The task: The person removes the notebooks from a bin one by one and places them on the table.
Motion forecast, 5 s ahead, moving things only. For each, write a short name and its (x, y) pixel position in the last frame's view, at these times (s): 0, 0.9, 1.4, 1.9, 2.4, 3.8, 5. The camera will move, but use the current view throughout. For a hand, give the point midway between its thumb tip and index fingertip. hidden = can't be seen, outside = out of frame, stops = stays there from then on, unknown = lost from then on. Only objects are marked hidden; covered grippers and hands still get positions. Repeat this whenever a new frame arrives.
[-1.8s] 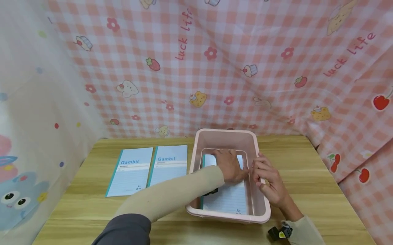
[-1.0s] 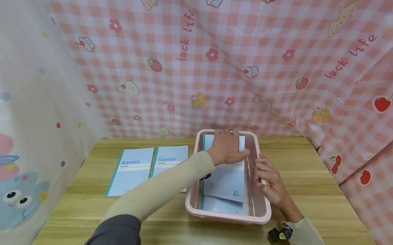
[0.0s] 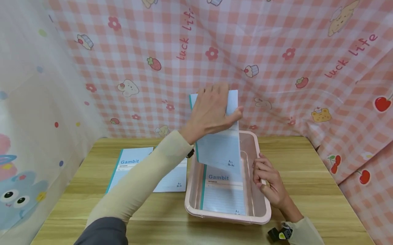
light blue Gambit notebook: (216, 132) (167, 143) (144, 171) (128, 191) (114, 219) (116, 229) (111, 232)
left hand: (230, 105) (182, 111) (156, 139) (144, 161) (140, 185) (145, 197) (182, 145)

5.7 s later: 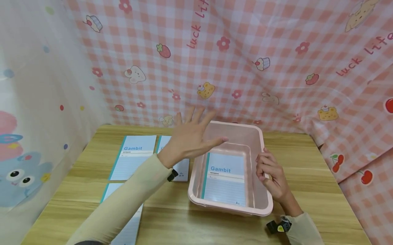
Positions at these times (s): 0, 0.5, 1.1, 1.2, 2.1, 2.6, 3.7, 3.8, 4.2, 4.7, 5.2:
light blue Gambit notebook: (225, 178) (225, 178) (225, 178) (225, 178) (225, 178) (225, 178) (225, 177) (225, 177) (228, 176) (228, 173) (227, 166)
left hand: (220, 124) (244, 127) (248, 136) (247, 138) (242, 153) (239, 157) (240, 154) (239, 153) (240, 154) (240, 152) (240, 141)

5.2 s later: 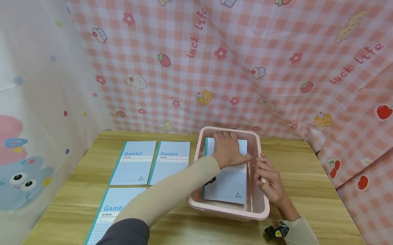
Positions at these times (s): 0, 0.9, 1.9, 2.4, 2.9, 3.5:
light blue Gambit notebook: (225, 169) (222, 138) (156, 170) (163, 198) (164, 213) (163, 219)
left hand: (238, 146) (235, 112) (170, 136) (180, 167) (186, 187) (184, 189)

